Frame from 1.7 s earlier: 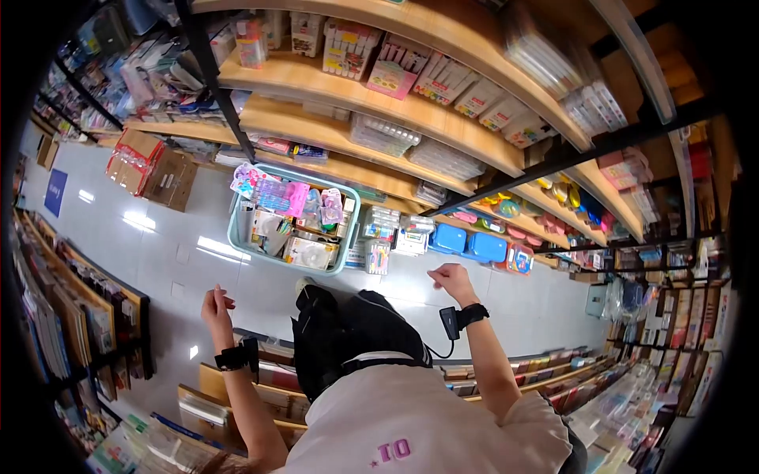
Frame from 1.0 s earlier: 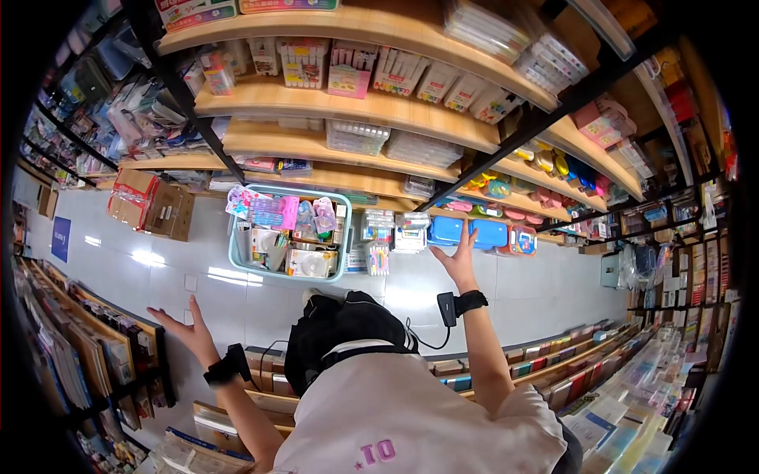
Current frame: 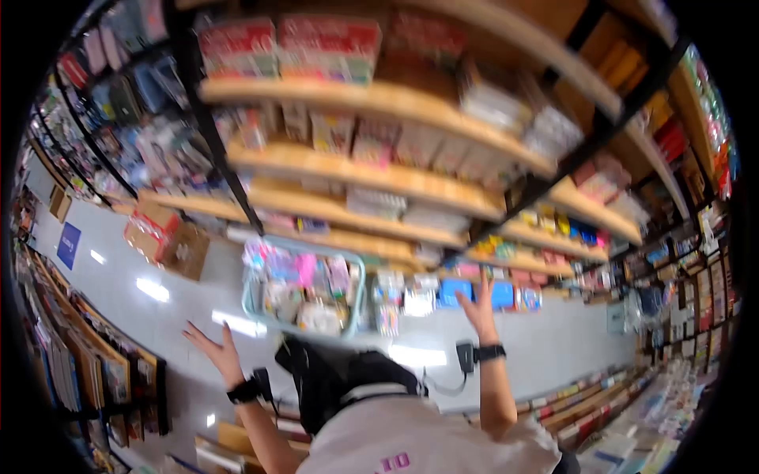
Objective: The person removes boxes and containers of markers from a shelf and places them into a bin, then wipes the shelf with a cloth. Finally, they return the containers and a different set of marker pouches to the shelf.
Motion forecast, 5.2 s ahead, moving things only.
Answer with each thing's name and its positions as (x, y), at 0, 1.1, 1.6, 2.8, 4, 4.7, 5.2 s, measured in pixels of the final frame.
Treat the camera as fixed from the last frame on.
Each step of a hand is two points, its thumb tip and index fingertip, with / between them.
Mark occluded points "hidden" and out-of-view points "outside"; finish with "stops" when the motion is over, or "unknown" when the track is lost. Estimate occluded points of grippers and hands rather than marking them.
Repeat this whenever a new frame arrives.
pair of yellow-trimmed marker pouches: hidden outside outside outside outside outside (279, 200)
left hand: (225, 325)/(189, 320) outside outside outside outside outside (214, 258)/(223, 169)
right hand: (454, 294)/(482, 269) outside outside outside outside outside (274, 226)/(306, 208)

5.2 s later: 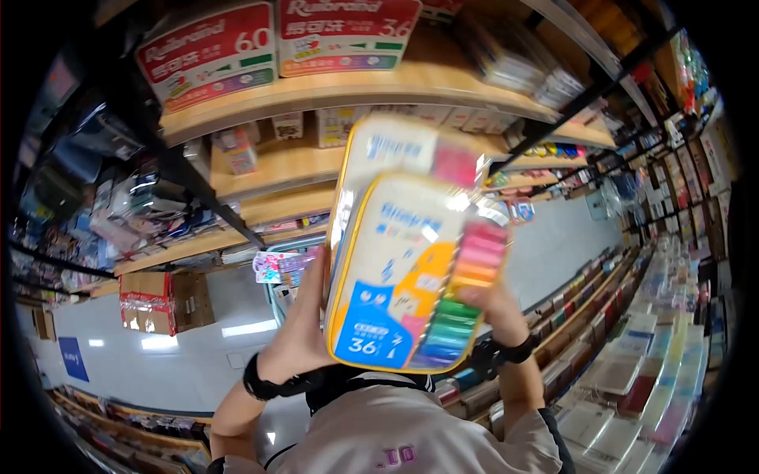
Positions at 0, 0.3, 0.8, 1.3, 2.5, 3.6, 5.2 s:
pair of yellow-trimmed marker pouches: (415, 255) (418, 313) (496, 295) (533, 275) (510, 232) (478, 220) (474, 222)
left hand: (369, 351)/(313, 246) (366, 392)/(329, 311) (453, 345)/(421, 320) (506, 317)/(494, 308) (493, 245)/(486, 246) (466, 230)/(453, 226) unknown
right hand: (460, 294)/(452, 253) (433, 336)/(426, 306) (517, 308)/(501, 271) (541, 279)/(523, 257) (518, 234)/(510, 231) (483, 229)/(485, 228) unknown

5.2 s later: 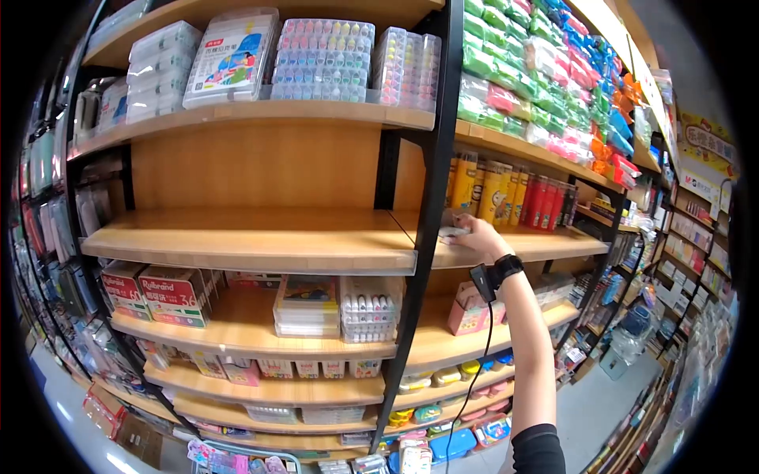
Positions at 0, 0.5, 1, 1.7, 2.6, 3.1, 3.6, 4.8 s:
gray cleaning cloth: hidden (466, 183) (374, 235) (300, 241) (79, 230) (197, 236) (366, 225) (183, 216)

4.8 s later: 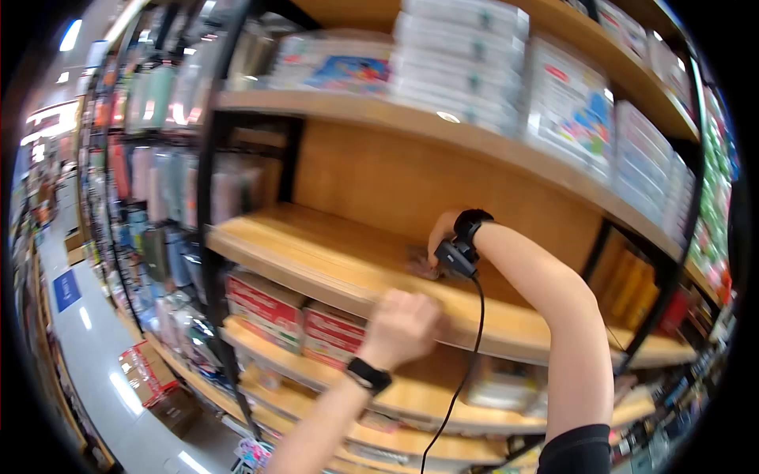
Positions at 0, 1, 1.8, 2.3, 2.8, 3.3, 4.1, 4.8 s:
gray cleaning cloth: (422, 262) (483, 276) (277, 215) (504, 278) (574, 290) (419, 246) (285, 209) (616, 297)
left hand: (437, 320)/(432, 311) (333, 259)/(336, 251) (321, 263)/(324, 267) (324, 262)/(332, 262) (323, 261)/(328, 260) (332, 261)/(331, 221) (336, 277)/(323, 222) (356, 270)/(350, 224)
right hand: (433, 266)/(441, 260) (483, 276)/(486, 275) (292, 224)/(290, 227) (518, 286)/(515, 283) (580, 298)/(579, 299) (412, 249)/(414, 250) (296, 214)/(284, 211) (635, 313)/(630, 306)

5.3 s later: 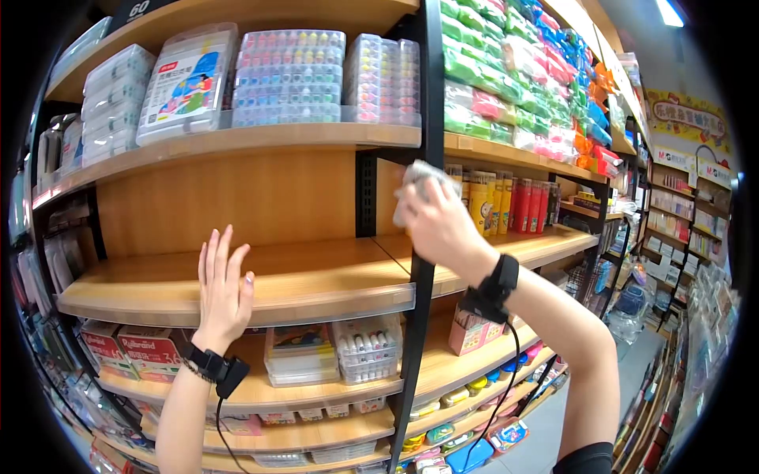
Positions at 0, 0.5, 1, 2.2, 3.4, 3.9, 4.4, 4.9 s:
gray cleaning cloth: (421, 188) (422, 154) (420, 161) (410, 253) (374, 160) (421, 230) (441, 166) (386, 172)
left hand: (245, 277)/(240, 249) (253, 272)/(241, 250) (251, 275)/(242, 252) (233, 389)/(234, 375) (244, 280)/(232, 262) (246, 281)/(243, 270) stops
right hand: (414, 225)/(411, 207) (435, 186)/(429, 164) (445, 193)/(432, 174) (409, 269)/(401, 253) (363, 177)/(364, 170) (463, 235)/(441, 207) (435, 188)/(426, 182) (399, 183)/(394, 174)

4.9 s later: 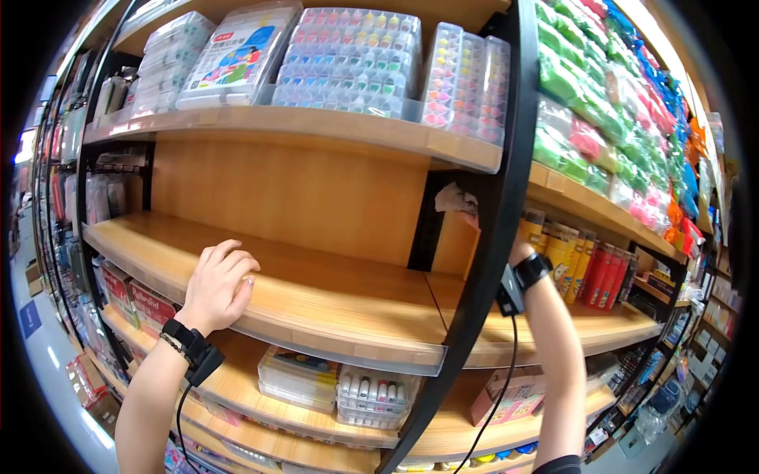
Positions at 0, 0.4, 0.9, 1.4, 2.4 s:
gray cleaning cloth: (457, 201) (439, 194) (454, 200) (448, 225) (442, 280)
right hand: (468, 218)/(465, 205) (449, 186)/(438, 190) (481, 199)/(462, 191) (460, 238)/(460, 223) (445, 278)/(441, 279)

